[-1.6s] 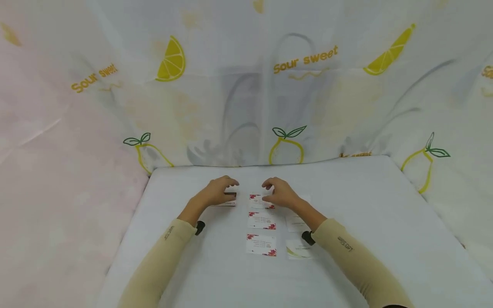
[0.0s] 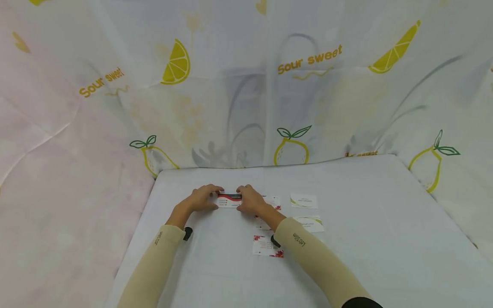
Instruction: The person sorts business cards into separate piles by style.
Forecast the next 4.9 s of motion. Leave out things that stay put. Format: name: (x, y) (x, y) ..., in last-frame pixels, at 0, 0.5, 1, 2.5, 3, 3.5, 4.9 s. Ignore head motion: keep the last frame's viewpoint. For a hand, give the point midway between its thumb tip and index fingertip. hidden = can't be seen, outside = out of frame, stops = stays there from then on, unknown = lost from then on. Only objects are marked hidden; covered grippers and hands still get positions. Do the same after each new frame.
white business card with red floral corners: (263, 223) (263, 223) (263, 223) (269, 222) (268, 217) (268, 216) (270, 204)
left hand: (216, 199) (217, 197) (228, 204) (254, 221) (255, 215) (255, 217) (258, 205)
right hand: (232, 200) (235, 196) (268, 202) (270, 219) (271, 212) (268, 216) (271, 206)

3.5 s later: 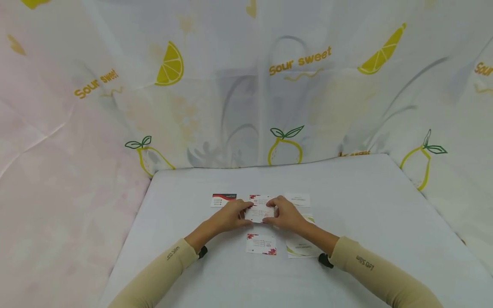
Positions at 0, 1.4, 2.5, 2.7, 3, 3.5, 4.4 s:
white business card with red floral corners: (260, 214) (262, 202) stops
left hand: (249, 215) (252, 204) stops
right hand: (261, 214) (265, 204) stops

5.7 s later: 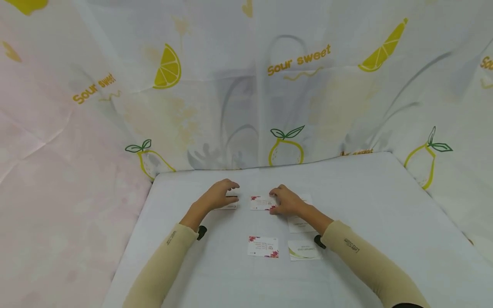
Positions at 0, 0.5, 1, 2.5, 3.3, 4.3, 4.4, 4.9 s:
white business card with red floral corners: (263, 246) (263, 246) (263, 246) (264, 246) (265, 242) (262, 229) (262, 226) (262, 222)
left hand: (234, 194) (238, 211) (249, 234) (252, 247) (254, 245) (251, 232) (251, 231) (250, 227)
right hand: (266, 204) (269, 211) (268, 229) (266, 244) (270, 237) (264, 233) (264, 231) (264, 227)

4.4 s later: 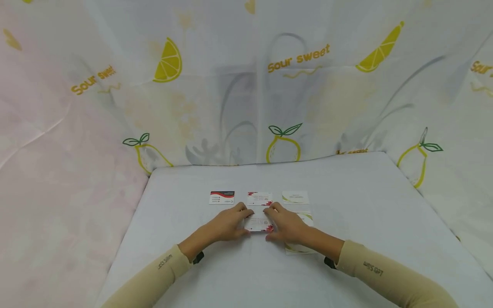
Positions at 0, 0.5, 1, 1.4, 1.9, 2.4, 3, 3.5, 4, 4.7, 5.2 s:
white business card with red floral corners: (259, 222) (259, 217) (260, 206) (262, 198) (262, 197) (261, 197) (261, 198) (261, 198) (262, 197) stops
left hand: (248, 225) (248, 222) (249, 209) (251, 200) stops
right hand: (261, 226) (260, 222) (261, 209) (263, 199) (262, 199) (262, 201) (263, 202) (263, 201) (263, 202) (263, 201) (266, 198)

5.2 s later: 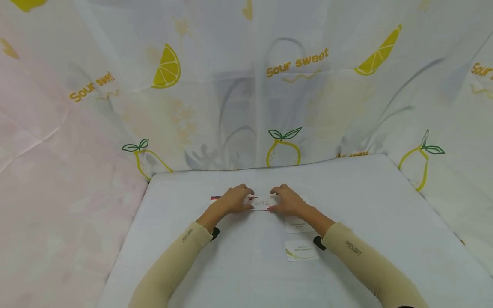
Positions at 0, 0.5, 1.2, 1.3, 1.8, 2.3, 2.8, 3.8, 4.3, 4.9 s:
left hand: (250, 203) (249, 207) (271, 206) (274, 205) (282, 203) stops
right hand: (266, 202) (289, 205) (299, 205) stops

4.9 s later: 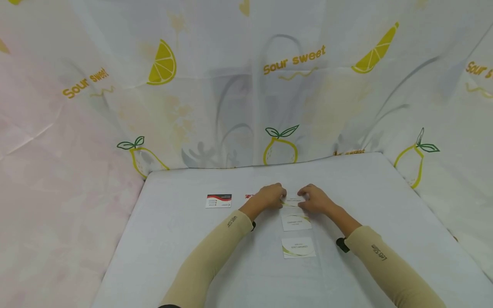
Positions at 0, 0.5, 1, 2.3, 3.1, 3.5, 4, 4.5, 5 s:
left hand: (279, 203) (281, 199) (283, 209) (281, 223) (282, 223) (281, 224) (284, 222) stops
right hand: (295, 200) (297, 200) (300, 209) (297, 222) (297, 223) (297, 223) stops

